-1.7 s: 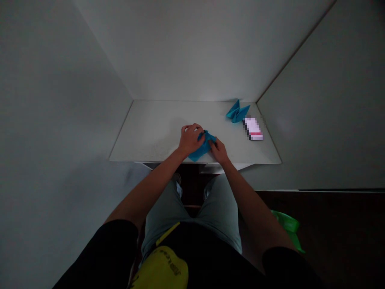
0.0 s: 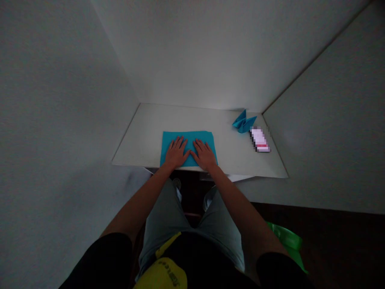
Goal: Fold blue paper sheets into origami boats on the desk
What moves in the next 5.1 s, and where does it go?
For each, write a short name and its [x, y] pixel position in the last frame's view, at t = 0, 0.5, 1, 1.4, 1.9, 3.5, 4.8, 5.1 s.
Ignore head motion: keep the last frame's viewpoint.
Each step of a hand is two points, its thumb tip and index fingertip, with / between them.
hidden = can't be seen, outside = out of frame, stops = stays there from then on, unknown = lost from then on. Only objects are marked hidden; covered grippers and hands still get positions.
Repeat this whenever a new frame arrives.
blue paper sheet: [189, 145] [169, 143] [149, 137] stops
blue paper sheet: [247, 125] [247, 125] [246, 126] [207, 139] [207, 139] [205, 145] [215, 160] [219, 158]
left hand: [189, 151]/[187, 140] [167, 150]/[156, 140] [152, 146]/[137, 141] [200, 138]/[189, 127] [199, 132]/[203, 132] [206, 140]/[207, 144] [209, 149]/[213, 153] [215, 151]/[217, 152]
right hand: [192, 151]/[192, 142] [229, 133]/[233, 126] [237, 135]/[236, 133] [215, 155]/[211, 148] [216, 146]/[212, 145] [211, 131]/[214, 136] [224, 152]/[220, 148] [227, 152]/[224, 148]

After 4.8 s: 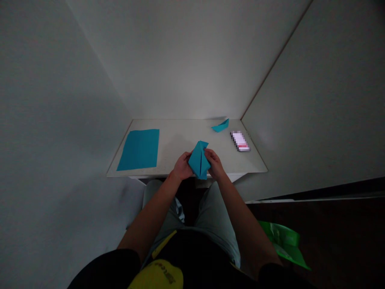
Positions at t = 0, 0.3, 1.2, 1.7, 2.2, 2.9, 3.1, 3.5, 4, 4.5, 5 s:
blue paper sheet: [200, 161] [202, 159] [191, 153] [191, 153] [193, 154] [192, 162] [193, 166] [171, 142] [139, 135] [141, 147] [141, 146]
left hand: [193, 152]/[197, 155] [198, 153]/[201, 154] [167, 145]/[170, 145] [188, 156]/[189, 148] [188, 156]/[182, 146] [170, 178]/[177, 167] [169, 177]/[178, 167] [145, 146]/[146, 148] [121, 149]/[128, 138] [143, 166]/[142, 158] [152, 157]/[141, 150]
right hand: [205, 153]/[204, 150] [208, 153]/[207, 150] [218, 145]/[217, 146] [187, 153]/[188, 149] [203, 152]/[207, 143] [202, 156]/[204, 144] [203, 159]/[202, 146] [208, 150]/[210, 139] [209, 150]/[210, 140] [209, 150]/[209, 140] [208, 149]/[209, 143]

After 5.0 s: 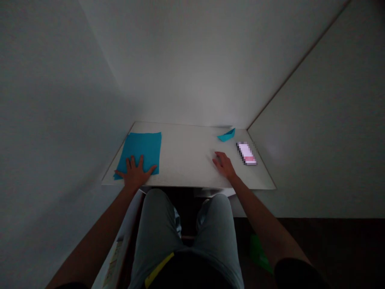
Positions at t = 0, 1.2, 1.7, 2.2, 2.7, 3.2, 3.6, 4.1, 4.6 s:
blue paper sheet: [227, 136] [202, 155] [195, 164] [198, 165] [198, 163] [197, 164] [196, 166] [200, 166] [196, 170]
left hand: [153, 165]/[141, 156] [167, 167]/[161, 159] [188, 171]/[187, 157] [187, 168]/[190, 166] [187, 169]/[189, 168] [187, 168]/[189, 162] [186, 168]/[187, 159] [201, 169]/[198, 152] [195, 160]/[201, 152]
right hand: [213, 160]/[214, 153] [203, 165]/[200, 166] [193, 178]/[193, 172] [197, 169]/[196, 167] [197, 170]/[195, 162] [196, 170]/[196, 166] [197, 173]/[196, 171] [197, 174]/[195, 171] [196, 175]/[194, 174]

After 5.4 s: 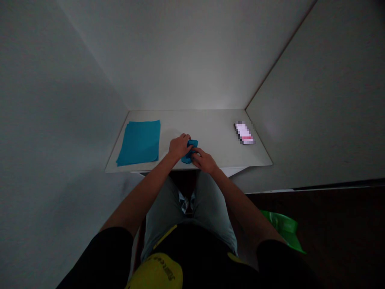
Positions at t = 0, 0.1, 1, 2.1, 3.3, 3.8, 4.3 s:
blue paper sheet: [191, 151] [191, 151] [191, 152] [194, 143] [196, 141] [201, 142] [205, 143]
left hand: [191, 146]/[190, 140] [191, 145]/[190, 141] [191, 142]/[191, 141] [183, 128]/[183, 134] [193, 155]/[184, 144] [189, 152]/[188, 148] [193, 159]/[194, 153]
right hand: [192, 161]/[190, 159] [192, 161]/[190, 159] [191, 161]/[191, 160] [197, 153]/[196, 153] [199, 152]/[199, 148] [200, 154]/[200, 151] [198, 155]/[198, 151]

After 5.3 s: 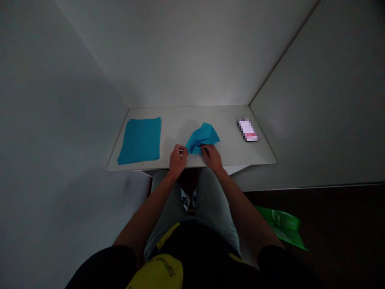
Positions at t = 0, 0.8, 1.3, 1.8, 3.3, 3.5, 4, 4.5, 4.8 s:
blue paper sheet: [203, 138] [195, 145] [199, 145] [196, 144] hidden [143, 131] [141, 138] [149, 140] [149, 140]
left hand: [186, 148]/[185, 150] [167, 148]/[166, 150] [187, 149]/[190, 142] [194, 144]/[191, 133] unknown
right hand: [202, 149]/[200, 149] [211, 148]/[213, 149] [213, 151]/[213, 146] [194, 143]/[197, 135] [213, 139]/[215, 131] [213, 139]/[215, 132] [212, 140]/[214, 134] [203, 138]/[204, 131] [150, 137]/[148, 132]

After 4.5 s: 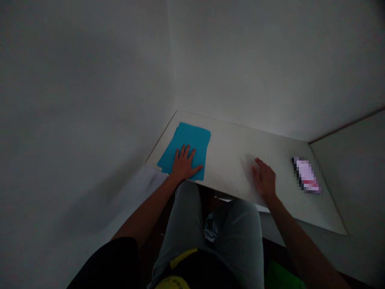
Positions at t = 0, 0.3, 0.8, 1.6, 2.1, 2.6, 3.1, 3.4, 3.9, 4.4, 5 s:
blue paper sheet: [188, 148] [188, 148] [188, 152] [190, 153] [189, 148] [186, 149] [205, 152] [256, 155] [235, 173] [234, 174] [252, 179]
left hand: [202, 166]/[195, 148] [202, 166]/[195, 150] [194, 168]/[184, 151] [194, 169]/[179, 151] [193, 165]/[178, 149] [197, 173]/[194, 161] [212, 152]/[210, 147] [260, 139]/[248, 136] [217, 146]/[216, 149] [214, 152]/[212, 151] [255, 174]/[248, 172]
right hand: [251, 167]/[251, 157] [191, 146]/[189, 139] [191, 138]/[193, 130] [187, 139]/[187, 129] [225, 158]/[231, 145] [254, 184]/[260, 171] [257, 186]/[259, 171] [267, 187]/[265, 174] [298, 197]/[295, 180] [247, 190]/[245, 177] [266, 188]/[259, 174]

